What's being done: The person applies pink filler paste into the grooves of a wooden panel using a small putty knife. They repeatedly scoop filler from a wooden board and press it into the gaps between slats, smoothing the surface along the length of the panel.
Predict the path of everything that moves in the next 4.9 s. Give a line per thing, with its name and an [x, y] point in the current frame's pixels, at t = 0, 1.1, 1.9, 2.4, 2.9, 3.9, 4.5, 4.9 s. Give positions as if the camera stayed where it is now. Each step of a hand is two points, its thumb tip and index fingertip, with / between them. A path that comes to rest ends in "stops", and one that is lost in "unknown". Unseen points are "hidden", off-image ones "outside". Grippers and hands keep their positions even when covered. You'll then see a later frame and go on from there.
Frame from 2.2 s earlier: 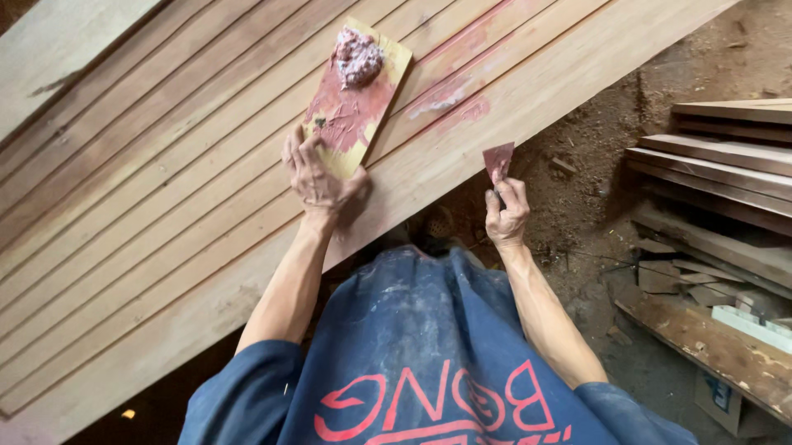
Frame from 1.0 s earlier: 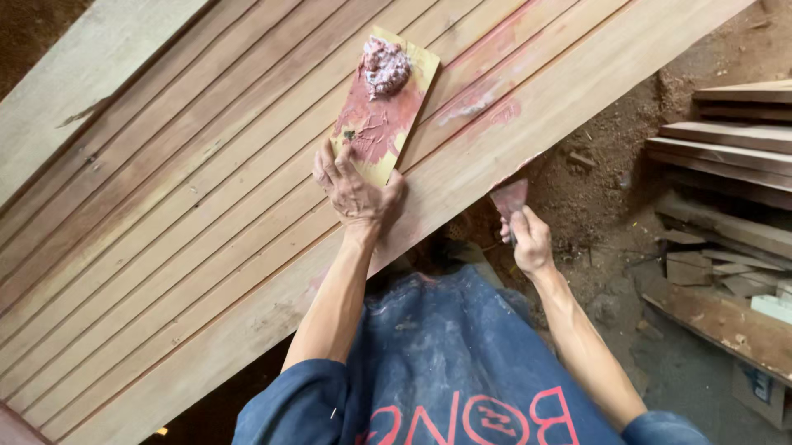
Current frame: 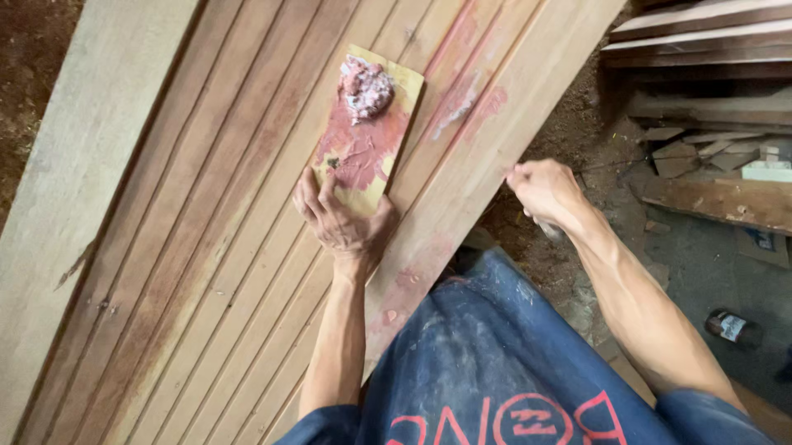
small putty knife: [532, 200] [458, 171] [458, 170] [484, 147] [478, 141] [435, 134] [403, 134] [525, 82]
yellow wooden board with pink filler: [365, 129] [352, 140] [351, 138] [356, 140] [356, 136] [359, 140] [359, 137] [331, 124]
left hand: [379, 197]/[332, 174] [366, 210]/[325, 187] [367, 210]/[328, 189] [376, 212]/[328, 185] [372, 209]/[327, 184] [375, 209]/[329, 183] [377, 206]/[327, 181] [356, 188]/[305, 176]
right hand: [513, 174]/[514, 173] [465, 188]/[449, 169] [461, 185]/[468, 170] [493, 150]/[498, 144] [485, 152]/[484, 142] [442, 153]/[433, 133] [408, 149]/[401, 135] [523, 95]/[511, 82]

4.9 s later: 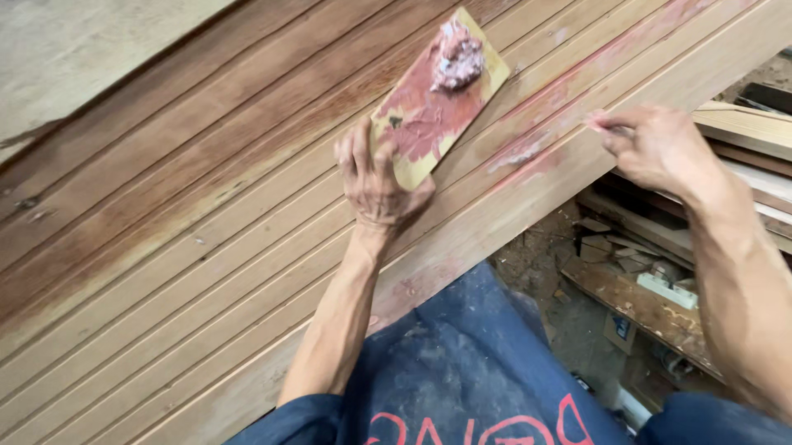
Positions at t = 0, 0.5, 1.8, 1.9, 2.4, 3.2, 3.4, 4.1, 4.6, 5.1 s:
small putty knife: [609, 127] [568, 170] [577, 158] [573, 157] [614, 134] [510, 94] [507, 86] [603, 150] [595, 144] [656, 126]
yellow wooden board with pink filler: [436, 99] [438, 79] [461, 87] [462, 86] [463, 85] [466, 84] [467, 80] [459, 93] [460, 84] [460, 85]
left hand: [426, 170]/[391, 141] [420, 147]/[388, 130] [437, 161]/[412, 131] [437, 160]/[412, 129] [437, 161]/[411, 130] [435, 155]/[412, 123] [435, 154]/[413, 119] [435, 163]/[409, 132] stops
right hand: [606, 138]/[592, 124] [578, 184]/[574, 174] [587, 176]/[584, 165] [588, 173]/[587, 168] [613, 141]/[619, 134] [508, 121]/[510, 88] [509, 108]/[505, 86] [615, 160]/[609, 142] [608, 166]/[601, 153] [650, 127]/[655, 121]

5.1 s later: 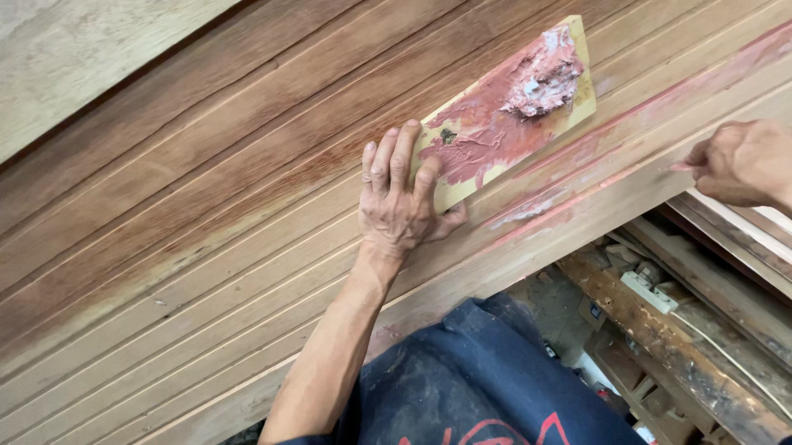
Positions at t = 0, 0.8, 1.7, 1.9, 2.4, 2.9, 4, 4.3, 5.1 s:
small putty knife: [688, 167] hidden [667, 161] [656, 181] [625, 234] [617, 243] [624, 121] [598, 123] [624, 104]
yellow wooden board with pink filler: [501, 114] [501, 114] [508, 109] [509, 108] [503, 103] [520, 110] [560, 97] [565, 89] [561, 89]
left hand: [456, 194]/[434, 161] [459, 190]/[433, 161] [462, 185]/[435, 157] [465, 181]/[439, 153] [458, 180]/[435, 146] [465, 187]/[448, 149] [501, 167]/[470, 139] [503, 166]/[475, 137] [505, 170]/[477, 141]
right hand: [682, 168]/[687, 160] [667, 165]/[676, 158] [675, 180]/[692, 163] [705, 172]/[713, 157] [611, 197]/[610, 187] [626, 212]/[607, 197] [623, 144]/[605, 120] [594, 136]/[575, 111] [644, 135]/[620, 100]

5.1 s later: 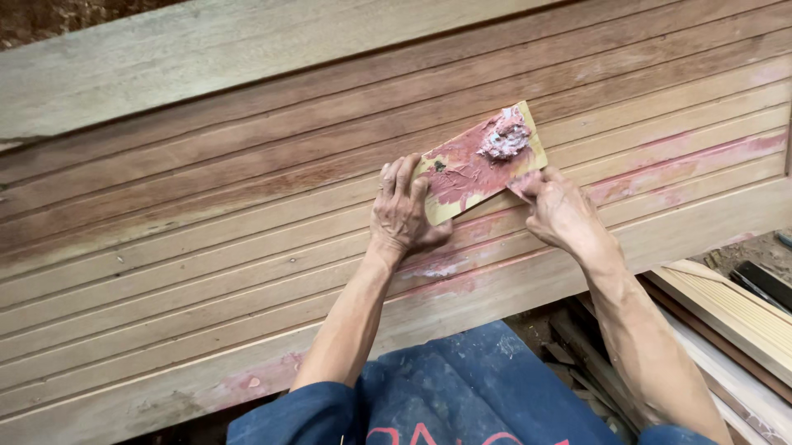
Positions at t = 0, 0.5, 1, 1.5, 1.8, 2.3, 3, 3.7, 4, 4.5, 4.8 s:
small putty knife: [526, 188] [582, 258] [562, 256] [556, 259] [618, 248] [590, 255] [616, 255] [615, 273] [614, 281] [564, 280] [516, 299]
right hand: [541, 210]/[524, 186] [597, 275]/[576, 250] [578, 277]/[566, 258] [568, 270]/[571, 265] [625, 254]/[629, 249] [595, 270]/[595, 264] [634, 270]/[625, 253] [641, 258]/[648, 254] [621, 275]/[628, 244] [573, 275]/[580, 261] [531, 298]/[534, 268]

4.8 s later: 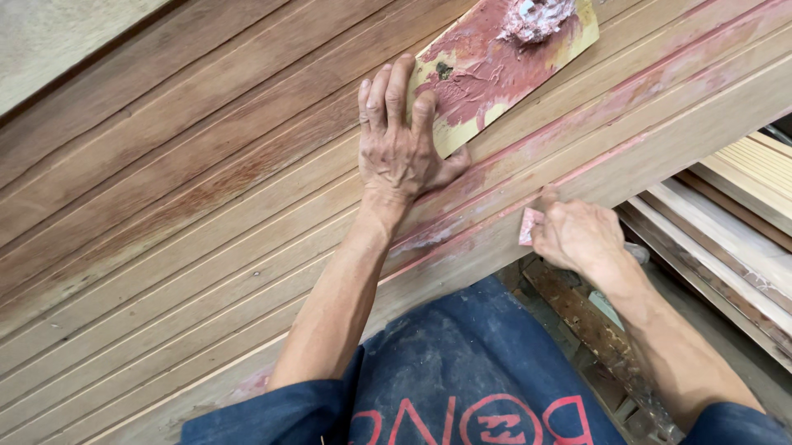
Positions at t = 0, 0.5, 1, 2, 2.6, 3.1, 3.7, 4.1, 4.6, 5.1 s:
small putty knife: [533, 227] [559, 166] [521, 96] [577, 53] [617, 93] [658, 133] [656, 133] [697, 127] [685, 128] [670, 152]
yellow wooden board with pink filler: [501, 56] [501, 50] [506, 48] [502, 39] stops
left hand: [459, 139]/[431, 96] [459, 136]/[428, 93] [456, 132]/[429, 79] [451, 127]/[426, 78] [450, 124]/[421, 77] [460, 126]/[426, 90] [460, 124]/[428, 89] [461, 123]/[428, 88] [463, 127]/[429, 94] [464, 125]/[431, 86]
right hand: [551, 226]/[552, 188] [552, 187]/[552, 151] [513, 124]/[510, 100] [581, 78]/[569, 55] [642, 117]/[617, 106] [679, 162]/[661, 133] [678, 130]/[673, 143] [730, 143]/[714, 129] [710, 141]/[706, 141] [693, 143]/[702, 108]

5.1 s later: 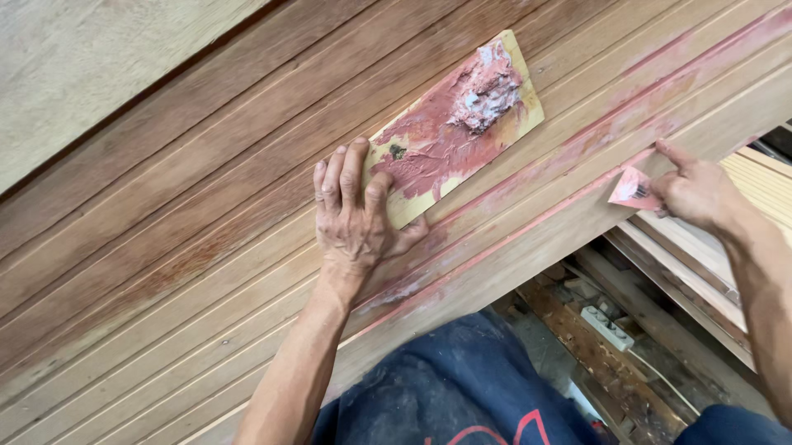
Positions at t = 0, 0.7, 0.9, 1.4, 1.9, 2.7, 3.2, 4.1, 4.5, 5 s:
small putty knife: [637, 192] [571, 211] [533, 244] [608, 208] [578, 218] [598, 200] [652, 190] [600, 189] [476, 280] [635, 208]
yellow wooden board with pink filler: [449, 130] [446, 137] [448, 135] [462, 140] [465, 141] [471, 136] [472, 125] [468, 132] [460, 135] [533, 130]
left hand: [424, 205]/[386, 176] [420, 211]/[382, 182] [417, 211]/[383, 182] [429, 219]/[396, 179] [431, 221]/[398, 178] [439, 222]/[406, 173] [437, 212]/[404, 174] [432, 210]/[402, 172] [427, 214]/[395, 171] [489, 193]/[462, 159]
right hand: [657, 186]/[665, 147] [578, 199]/[577, 187] [539, 235]/[532, 215] [629, 234]/[602, 206] [585, 247]/[576, 225] [618, 232]/[606, 205] [674, 201]/[657, 155] [604, 195]/[598, 187] [482, 281]/[470, 272] [634, 230]/[640, 197]

